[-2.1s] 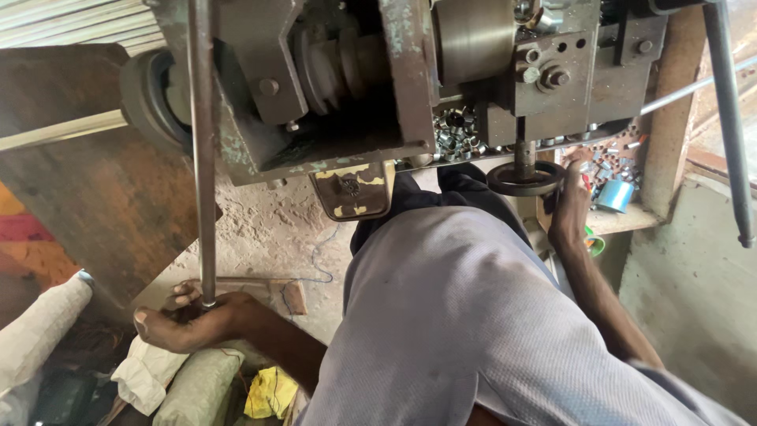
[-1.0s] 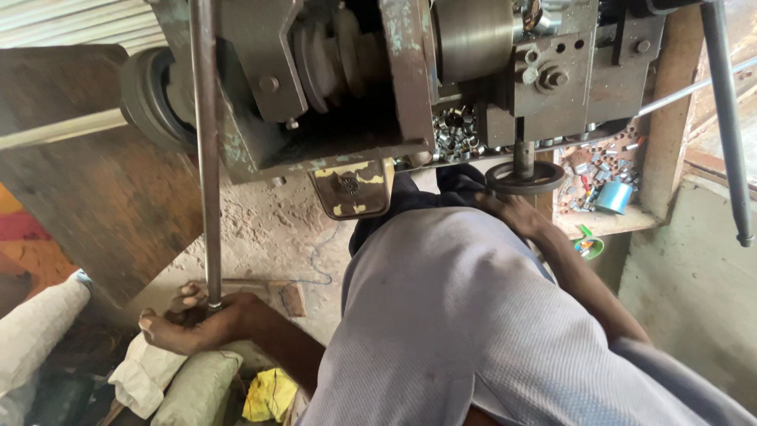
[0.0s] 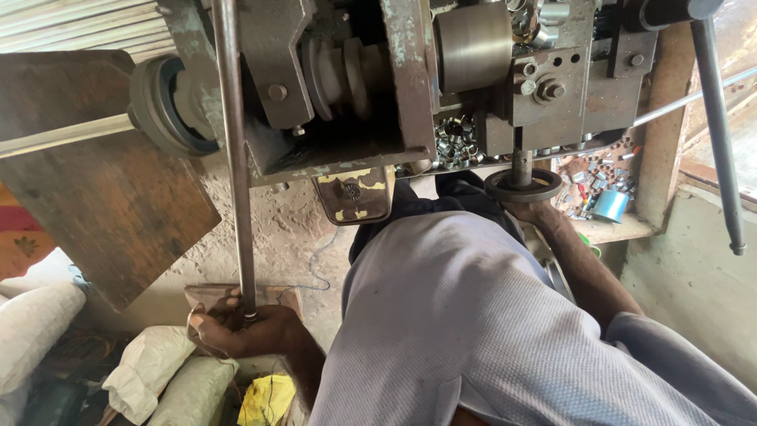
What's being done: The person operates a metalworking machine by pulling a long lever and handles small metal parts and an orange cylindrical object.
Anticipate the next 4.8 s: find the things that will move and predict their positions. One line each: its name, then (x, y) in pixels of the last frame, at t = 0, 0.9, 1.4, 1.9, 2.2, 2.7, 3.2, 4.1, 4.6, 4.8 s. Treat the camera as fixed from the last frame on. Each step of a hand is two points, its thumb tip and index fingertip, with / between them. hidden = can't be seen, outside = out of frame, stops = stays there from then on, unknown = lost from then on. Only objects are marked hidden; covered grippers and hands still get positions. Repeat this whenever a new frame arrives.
long steel lever: (238, 156) (205, 155) (207, 154) (212, 153) (211, 152) (212, 151) (204, 154) (207, 154) stops
left hand: (230, 297)/(196, 321) (170, 311)/(131, 326) (142, 328)/(144, 305) (144, 323)/(149, 302) (145, 324)/(146, 301) (176, 306)/(149, 317) (154, 335)/(140, 310) (144, 332)/(152, 307) (145, 330)/(154, 307) (154, 332)/(151, 307)
right hand: (493, 194)/(493, 190) (475, 203)/(483, 209) (499, 209)/(495, 202) (589, 170)/(544, 183) (592, 170)/(545, 183) (516, 195)/(527, 182) (490, 210)/(486, 202) (536, 188)/(536, 189) (588, 178)/(544, 180) (591, 171)/(547, 191)

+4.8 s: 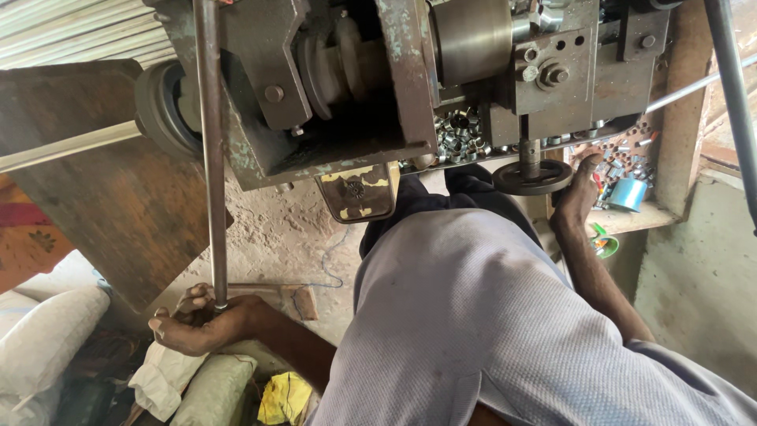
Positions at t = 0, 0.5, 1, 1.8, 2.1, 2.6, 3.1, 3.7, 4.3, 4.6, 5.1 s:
left hand: (164, 330)/(161, 306) (162, 331)/(153, 306) (157, 322)/(160, 300) (148, 326)/(161, 304) (149, 325)/(159, 303) (156, 324)/(160, 303) (157, 327)/(164, 302) (150, 325)/(159, 303) (179, 299)/(148, 322) (149, 325)/(164, 303) (156, 330)/(162, 304)
right hand: (602, 156)/(557, 179) (603, 155)/(549, 168) (558, 180)/(549, 172) (520, 204)/(513, 201) (502, 193)/(502, 191) (601, 158)/(559, 179) (600, 154)/(552, 168) (552, 191)/(539, 192) (486, 191)/(490, 189) (512, 178)/(510, 172) (601, 157)/(551, 170)

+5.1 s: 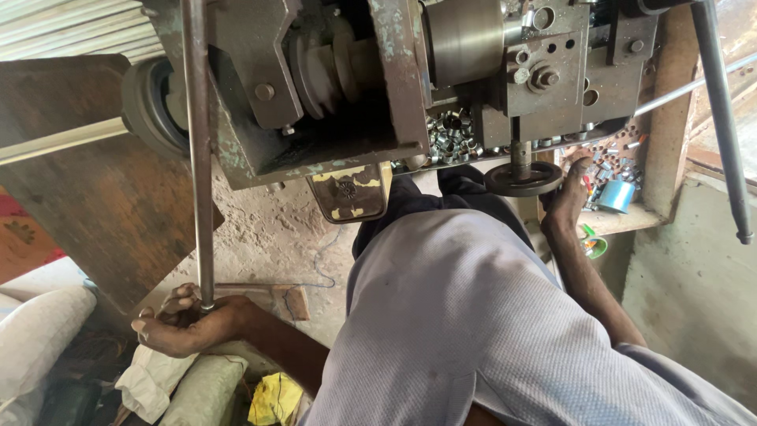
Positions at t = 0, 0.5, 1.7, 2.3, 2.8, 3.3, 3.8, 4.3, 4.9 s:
left hand: (143, 332)/(149, 305) (168, 312)/(137, 324) (132, 327)/(148, 305) (154, 332)/(137, 312) (161, 318)/(129, 320) (143, 331)/(143, 305) (192, 307)/(160, 327) (148, 330)/(142, 304) (160, 322)/(129, 315)
right hand: (591, 162)/(542, 173) (589, 159)/(535, 169) (486, 201)/(488, 201) (587, 165)/(541, 176) (591, 160)/(537, 169) (478, 189)/(483, 189) (502, 186)/(491, 183) (534, 201)/(525, 201) (591, 168)/(544, 174)

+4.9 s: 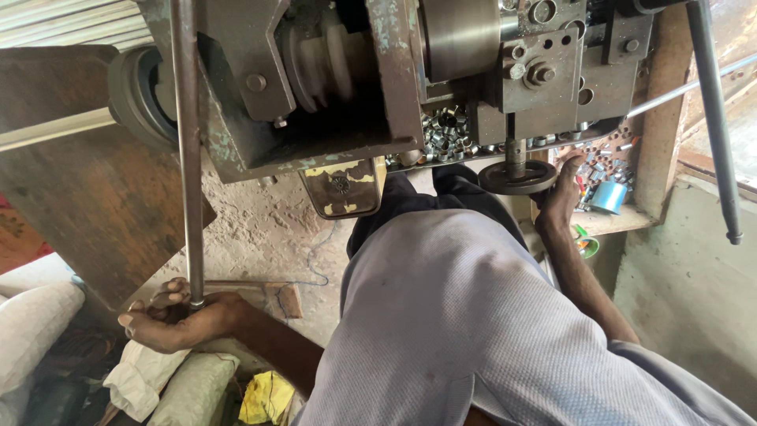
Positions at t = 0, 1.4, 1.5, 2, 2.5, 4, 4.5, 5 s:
left hand: (150, 316)/(118, 308) (150, 320)/(159, 296) (172, 303)/(143, 313) (126, 321)/(148, 300) (160, 299)/(130, 317) (123, 323)/(144, 302) (163, 307)/(134, 314) (161, 314)/(132, 314)
right hand: (584, 161)/(538, 169) (514, 182)/(503, 170) (499, 177)/(491, 172) (491, 194)/(490, 186) (582, 158)/(535, 171) (479, 187)/(482, 188) (504, 186)/(498, 193) (581, 159)/(533, 169)

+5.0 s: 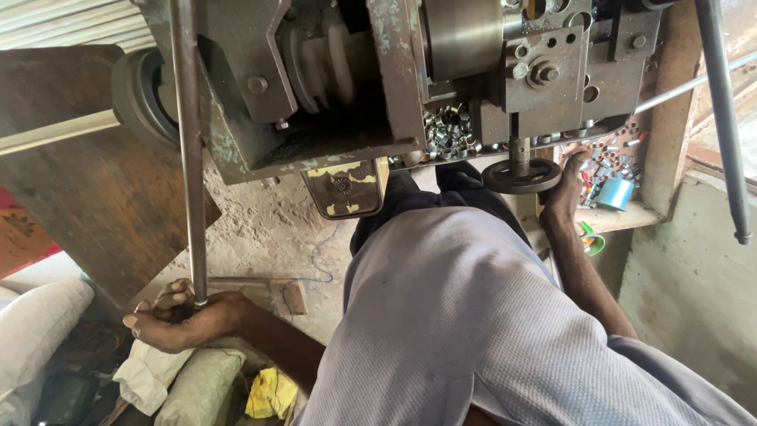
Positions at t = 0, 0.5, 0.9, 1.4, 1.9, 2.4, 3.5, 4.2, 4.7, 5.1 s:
left hand: (166, 315)/(137, 314) (136, 326)/(149, 300) (172, 292)/(144, 316) (125, 320)/(153, 302) (144, 327)/(144, 300) (133, 332)/(149, 303) (151, 332)/(162, 306) (164, 302)/(134, 311) (140, 322)/(155, 295) (161, 306)/(137, 299)
right hand: (588, 158)/(539, 167) (493, 190)/(499, 185) (522, 199)/(511, 203) (484, 189)/(489, 193) (505, 199)/(499, 204) (585, 157)/(536, 164) (497, 179)/(503, 182) (495, 195)/(497, 183) (587, 153)/(539, 163) (587, 163)/(543, 170)

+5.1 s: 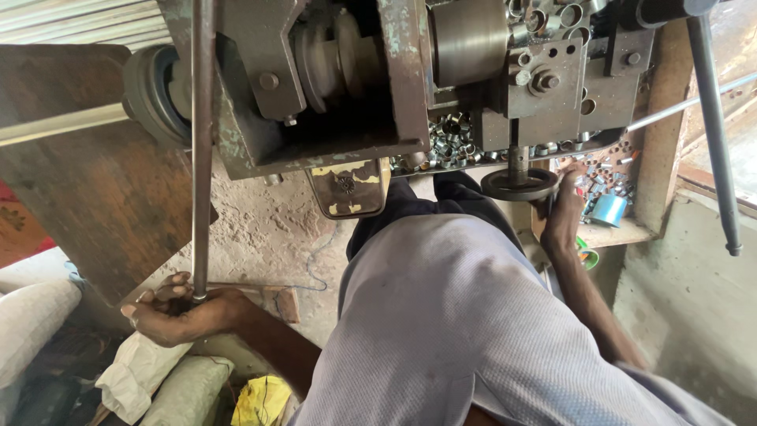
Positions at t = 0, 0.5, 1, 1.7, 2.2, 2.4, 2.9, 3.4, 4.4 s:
left hand: (155, 306)/(132, 298) (133, 310)/(156, 288) (131, 320)/(158, 297) (127, 311)/(160, 292) (130, 310)/(158, 291) (131, 309)/(161, 291) (137, 310)/(157, 289) (128, 308)/(156, 291) (127, 307)/(160, 292)
right hand: (578, 177)/(536, 183) (531, 204)/(519, 210) (486, 202)/(485, 196) (577, 164)/(535, 171) (581, 161)/(533, 170) (578, 174)/(536, 187) (528, 208)/(518, 205) (485, 195)/(478, 193) (584, 159)/(538, 168)

